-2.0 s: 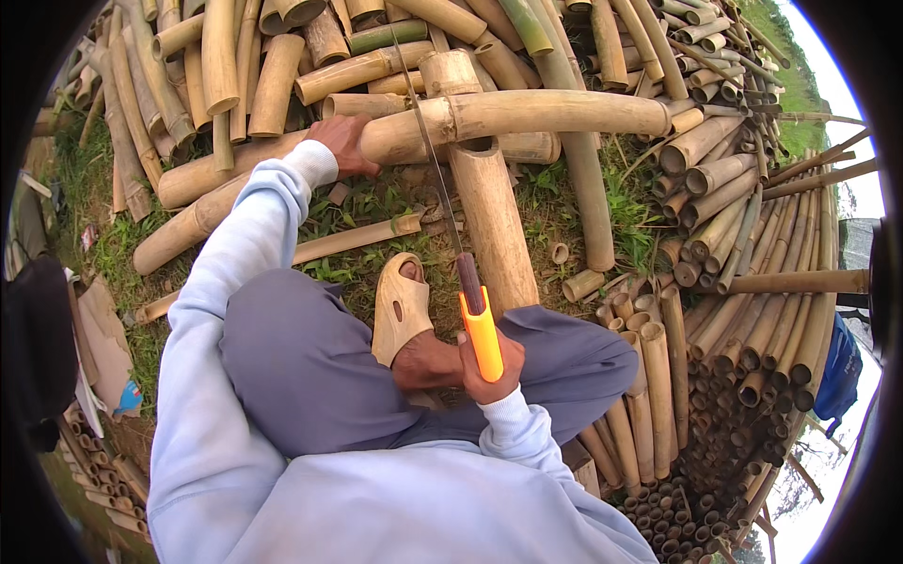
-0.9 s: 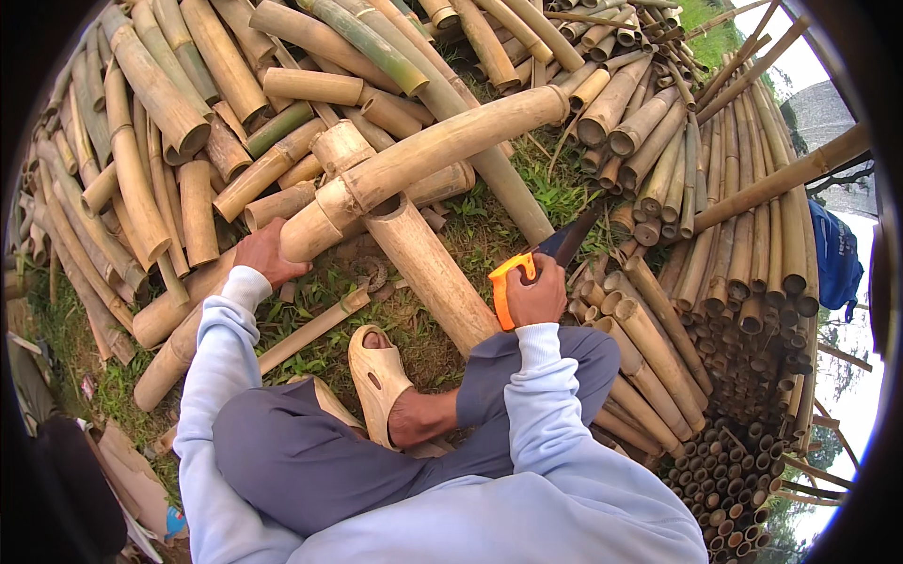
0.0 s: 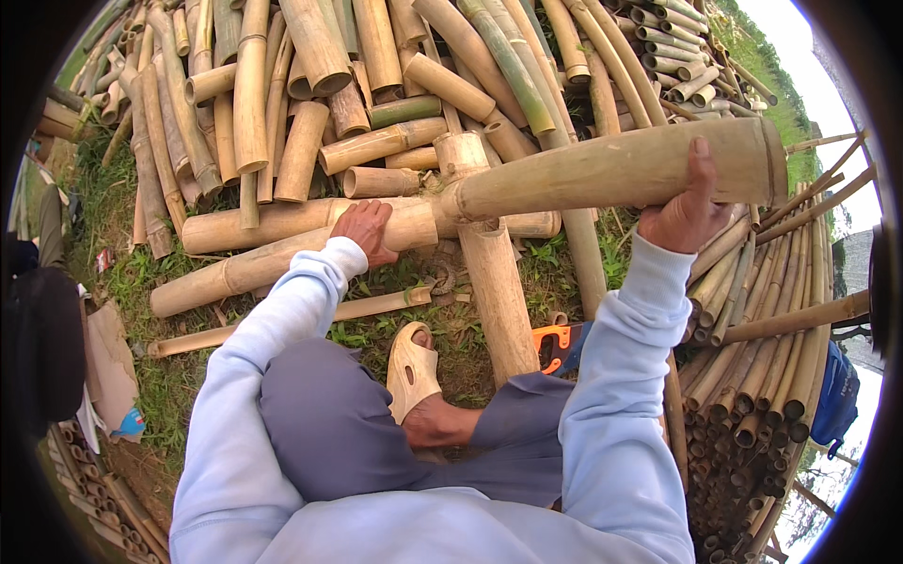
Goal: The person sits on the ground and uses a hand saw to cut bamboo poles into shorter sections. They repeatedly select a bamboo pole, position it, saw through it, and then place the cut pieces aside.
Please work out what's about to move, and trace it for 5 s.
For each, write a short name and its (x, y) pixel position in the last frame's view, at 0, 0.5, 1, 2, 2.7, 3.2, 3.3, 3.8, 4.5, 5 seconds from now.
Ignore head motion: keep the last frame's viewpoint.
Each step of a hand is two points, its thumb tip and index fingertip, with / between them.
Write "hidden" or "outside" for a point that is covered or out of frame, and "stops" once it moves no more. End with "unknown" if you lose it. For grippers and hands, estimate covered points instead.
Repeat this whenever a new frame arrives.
thick tan bamboo pole: (296, 257) (293, 277) (282, 275) (699, 444) (669, 442) (681, 447) stops
thick bamboo offcut with a node at its end: (614, 169) (481, 7) (370, 33) stops
short thin grey-green bamboo piece: hidden hidden hidden hidden hidden hidden hidden hidden (757, 321) (732, 303)
left hand: (388, 254)/(385, 214) (397, 285)/(398, 244) (384, 280)/(390, 234) (740, 435)/(830, 398) (441, 218)/(486, 131) (385, 255)/(419, 187) (366, 269)/(399, 201) (329, 315)/(336, 254) (322, 303)/(322, 251) (226, 231)/(231, 229)

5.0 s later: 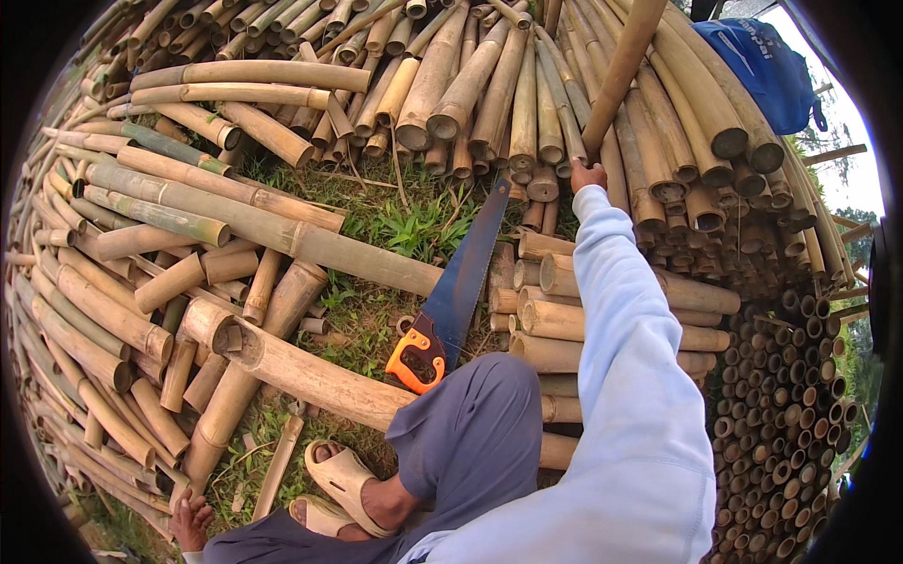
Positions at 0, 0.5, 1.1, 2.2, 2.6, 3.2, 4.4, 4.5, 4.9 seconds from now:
short thin grey-green bamboo piece: (564, 110) (564, 104) (488, 162) (102, 183) stops
long greenish-tan bamboo pole: (549, 120) (549, 120) (549, 120) (549, 120) (546, 111) (556, 102) (566, 95) (563, 95) (551, 97)
left hand: (178, 497)/(184, 488) (212, 513)/(208, 517) (211, 557)/(208, 527) (194, 555)/(188, 535) (187, 544)/(190, 543) (189, 537)/(193, 539) (141, 424)/(141, 425) (149, 422)/(148, 423) (145, 478)/(146, 483)
right hand: (571, 154)/(594, 164) (567, 147)/(573, 161) (552, 277)/(532, 278) (442, 191)/(449, 186) (554, 140)/(576, 160) (545, 145)/(581, 157) (553, 131)/(588, 144) (555, 138)/(591, 152) (544, 133)/(582, 141)

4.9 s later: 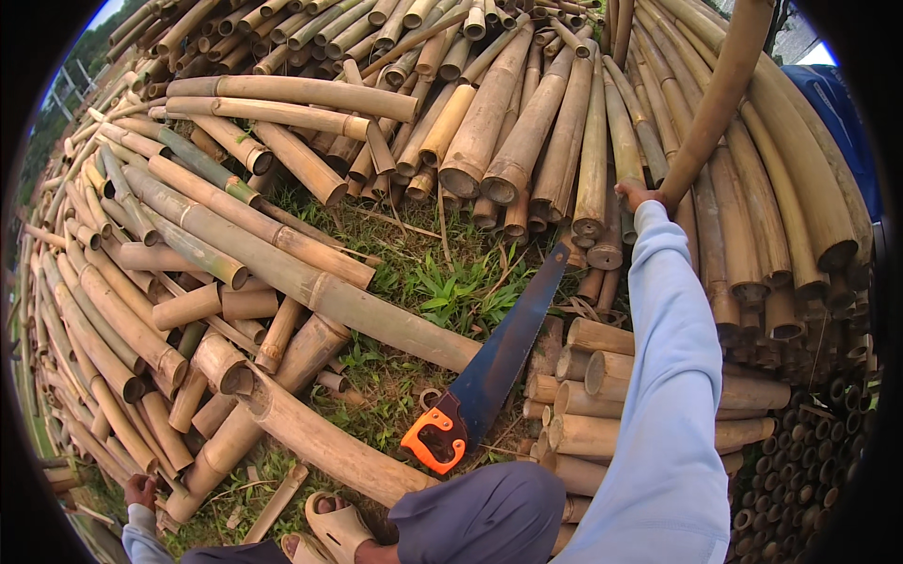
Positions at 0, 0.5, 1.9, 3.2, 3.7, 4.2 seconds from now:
long greenish-tan bamboo pole: (624, 141) (637, 158) (651, 193) (302, 469) (233, 495) (202, 536)
left hand: (148, 475)/(149, 479) (143, 438)/(143, 441) (153, 502)/(154, 502) (247, 493)/(224, 460) (230, 516)/(208, 488) (216, 563)/(195, 556)
right hand: (614, 184)/(654, 195) (625, 217)/(661, 242) (642, 227)/(632, 237) (408, 392)/(417, 359) (473, 310)/(435, 282) (310, 421)/(263, 404)

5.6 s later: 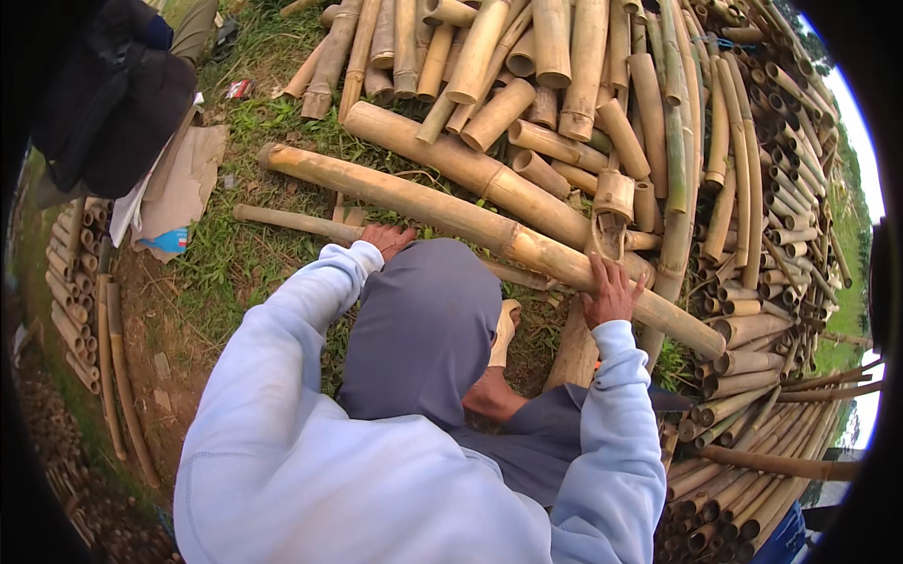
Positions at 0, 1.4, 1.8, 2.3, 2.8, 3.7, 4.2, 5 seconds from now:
hand saw with orange handle: (663, 400) (663, 400) (663, 400) (656, 388) (650, 386) (650, 381) (682, 393) (742, 403)
long greenish-tan bamboo pole: (501, 235) (495, 254) (512, 271) (550, 274) (553, 221) (556, 207) (566, 218) (575, 233)
thin bamboo measuring stick: (381, 240) (398, 195) (394, 213) (385, 208) (390, 167) (423, 171) (433, 174) (447, 179)
left hand: (404, 248)/(409, 235) (413, 219)/(404, 187) (409, 240)/(416, 193) (397, 238)/(409, 207) (402, 194)/(413, 160) (465, 209)/(479, 165) (474, 210)/(488, 178) (478, 221)/(491, 186)
right hand: (582, 298)/(594, 253) (539, 245)/(543, 220) (527, 272)/(532, 247) (584, 369)/(596, 367) (582, 374)/(596, 371) (578, 360)/(588, 367) (639, 370)/(646, 380) (653, 380)/(665, 392)

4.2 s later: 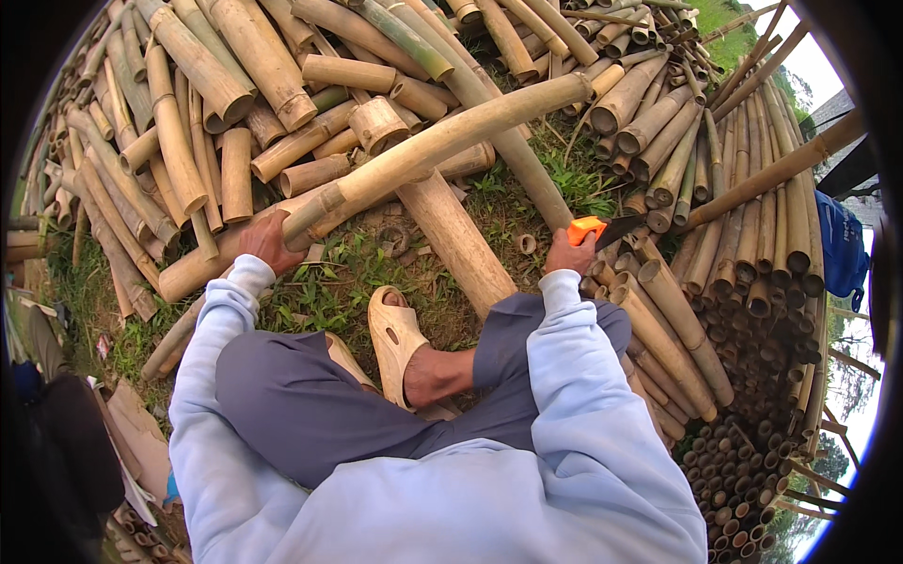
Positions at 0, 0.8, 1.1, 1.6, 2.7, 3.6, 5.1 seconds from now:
hand saw with orange handle: (607, 230) (653, 225) (551, 229) (448, 203) (387, 249) (406, 269) (402, 261)
long greenish-tan bamboo pole: (374, 179) (394, 182) (379, 190) (369, 171) (345, 188) stops
left hand: (299, 251)/(286, 216) (309, 255)/(294, 219) (312, 256)/(297, 218) (314, 226)/(305, 193) stops
right hand: (562, 232)/(577, 233) (555, 253)/(584, 248) (532, 316)/(541, 309) (488, 310)/(497, 309) (453, 347)/(454, 332) (459, 347)/(462, 338) (464, 356)/(460, 333)

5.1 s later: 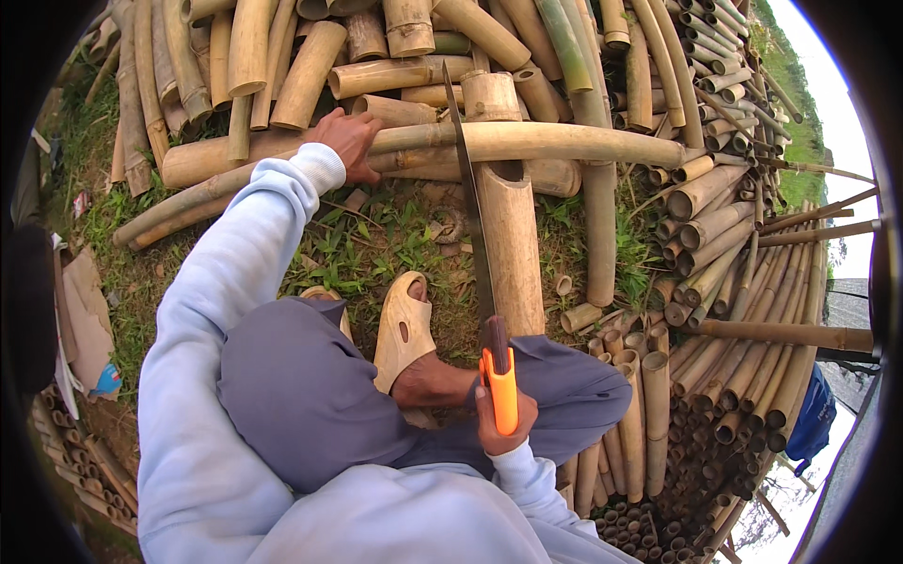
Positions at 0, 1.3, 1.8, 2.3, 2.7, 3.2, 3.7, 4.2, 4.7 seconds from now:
hand saw with orange handle: (485, 282) (486, 274) (486, 283) (487, 307) (484, 256) (481, 253) (487, 304) stops
right hand: (481, 386)/(487, 363) (485, 372)/(487, 357) (482, 390)/(490, 363) (486, 404)/(492, 381) (485, 359)/(488, 345) (478, 359)/(485, 342) (487, 398)/(491, 379) (491, 404)/(497, 380) (493, 403)/(499, 378)

